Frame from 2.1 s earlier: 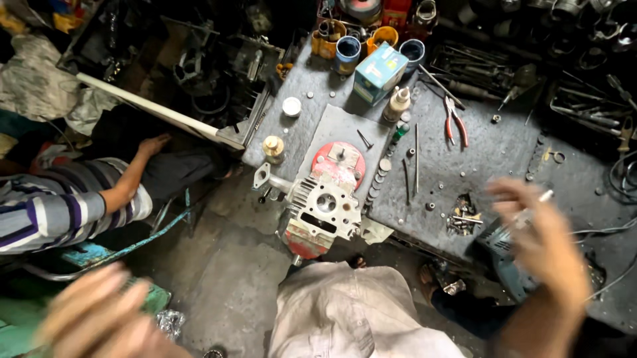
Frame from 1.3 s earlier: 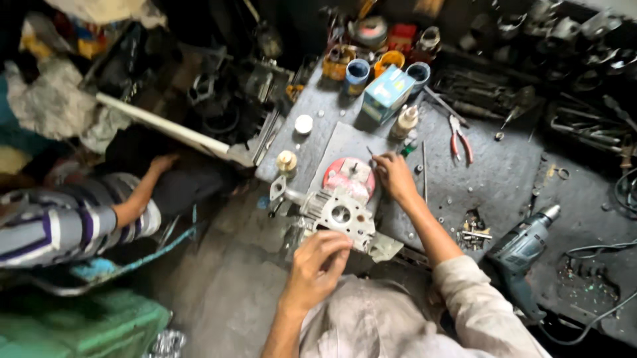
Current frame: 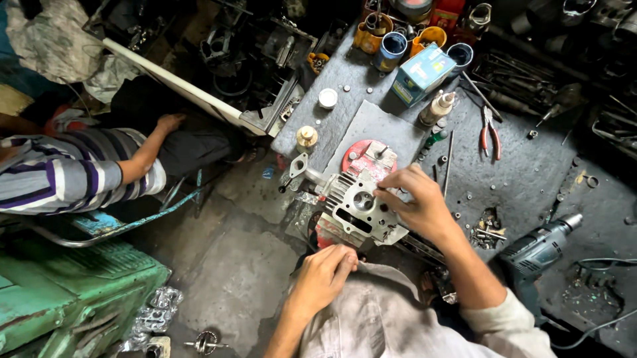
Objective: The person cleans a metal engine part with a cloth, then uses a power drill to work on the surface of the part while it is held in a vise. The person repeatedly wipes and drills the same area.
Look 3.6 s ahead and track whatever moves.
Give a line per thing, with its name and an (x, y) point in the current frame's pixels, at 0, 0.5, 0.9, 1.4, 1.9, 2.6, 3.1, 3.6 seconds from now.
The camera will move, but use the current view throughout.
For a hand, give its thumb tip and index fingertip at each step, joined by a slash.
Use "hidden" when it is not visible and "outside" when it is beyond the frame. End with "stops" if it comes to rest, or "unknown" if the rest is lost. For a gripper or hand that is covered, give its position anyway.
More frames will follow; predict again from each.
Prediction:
small metal engine valve: (377, 190) (362, 196) (366, 200) (371, 205) hidden hidden hidden (216, 224)
left hand: (351, 254)/(350, 259) (345, 254)/(343, 257) (359, 248)/(359, 252) (366, 232)/(367, 239) (384, 225)/(389, 204) (369, 215)/(367, 204) (186, 154)/(199, 155) (221, 226)/(228, 219)
right hand: (379, 197)/(383, 188) (367, 198)/(365, 190) (374, 215)/(357, 199) (406, 216)/(391, 199) (409, 228)/(401, 216) (404, 234)/(402, 224) (402, 263)/(398, 256) (471, 93)/(473, 80)

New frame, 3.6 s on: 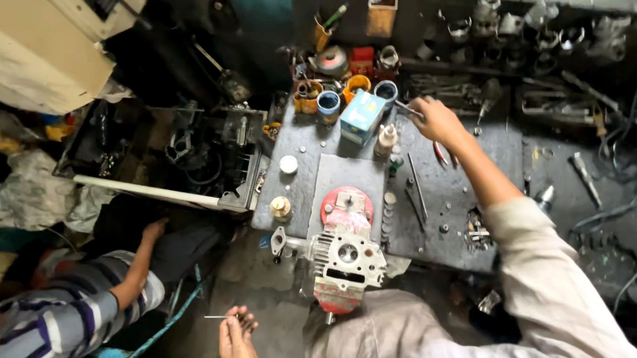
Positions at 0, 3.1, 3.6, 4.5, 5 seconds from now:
small metal engine valve: (223, 317) hidden hidden (307, 250) (353, 283)
right hand: (414, 125)/(412, 114) (389, 102)/(389, 91) (389, 95)/(388, 67) (446, 215)/(412, 188) (451, 278)/(389, 257)

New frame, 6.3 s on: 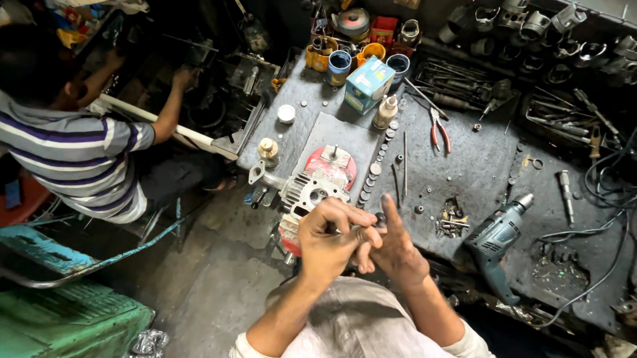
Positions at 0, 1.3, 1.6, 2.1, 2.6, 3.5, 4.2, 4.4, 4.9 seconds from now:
small metal engine valve: (372, 223) (370, 216) (363, 215) (363, 214) (369, 222) (341, 213) (339, 193) (326, 193) (326, 195)
left hand: (370, 225)/(344, 229) (371, 223)/(353, 221) (370, 224)/(350, 221) (366, 220)/(346, 219) (372, 229)/(353, 225) (338, 242)/(337, 242) (320, 259)/(321, 256) (306, 252)/(302, 248) (294, 248)/(287, 240)
right hand: (414, 248)/(387, 197) (407, 258)/(388, 212) (369, 237)/(374, 200) (372, 262)/(375, 208) (370, 266)/(387, 200) (346, 246)/(359, 238) (345, 194)/(348, 177) (334, 195)/(332, 181) (337, 204)/(322, 192)

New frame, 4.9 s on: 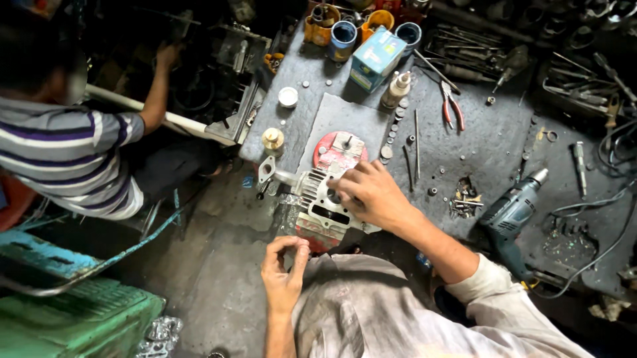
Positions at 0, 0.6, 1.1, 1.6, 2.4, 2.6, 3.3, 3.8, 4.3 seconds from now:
left hand: (304, 248)/(296, 240) (308, 242)/(300, 233) (347, 240)/(332, 213) (365, 230)/(343, 191) (369, 238)/(348, 194) (367, 238)/(347, 194) (365, 242)/(346, 199) (364, 236)/(346, 195) (364, 237)/(346, 194)
right hand: (346, 199)/(330, 188) (357, 203)/(331, 192) (384, 205)/(378, 192) (376, 199)/(361, 192) (401, 169)/(404, 167) (377, 209)/(369, 204) (444, 172)/(443, 174) (414, 190)/(409, 190) (366, 216)/(357, 207)

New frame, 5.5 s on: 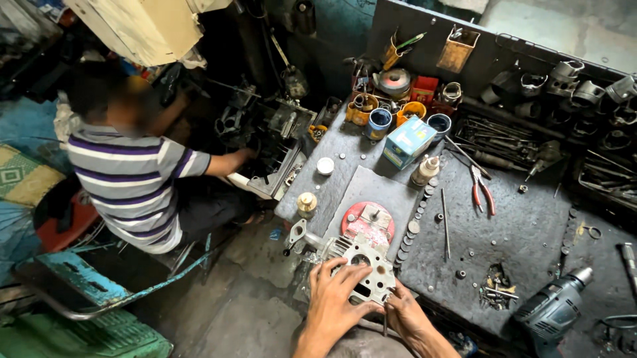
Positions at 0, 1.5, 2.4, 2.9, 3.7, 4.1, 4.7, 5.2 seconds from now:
left hand: (380, 310)/(368, 269) (383, 309)/(372, 255) (380, 304)/(363, 254) (381, 302)/(367, 262) (391, 308)/(382, 299) (391, 293)/(392, 282) (394, 294)/(388, 273) (392, 283)/(393, 281)
right hand: (383, 295)/(377, 273) (389, 288)/(403, 280) (384, 281)/(376, 277) (389, 285)/(377, 279) (389, 291)/(380, 272) (393, 289)/(386, 268) (410, 255)/(414, 231) (418, 273)/(417, 259)

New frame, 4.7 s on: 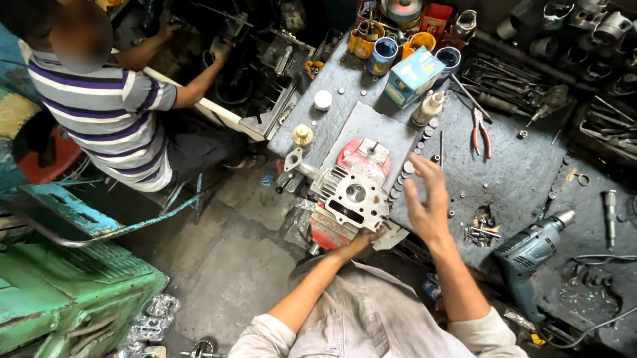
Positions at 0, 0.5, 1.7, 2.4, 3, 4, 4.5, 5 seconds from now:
thin dark rod: hidden hidden (399, 250) (364, 241) (369, 228) (372, 232) (366, 240) (359, 233)
left hand: (384, 229)/(379, 211) (383, 219)/(384, 218) (388, 225)/(392, 221) (342, 253)/(346, 246) (330, 256)/(335, 254) (370, 256)/(370, 252) (366, 255)/(368, 252) (351, 260)/(354, 257)
right hand: (403, 184)/(409, 160) (409, 206)/(409, 193) (410, 284)/(402, 270) (375, 245)/(378, 232) (382, 223)/(395, 204) (385, 223)/(386, 214) (389, 218)/(388, 218) (377, 233)/(385, 225)

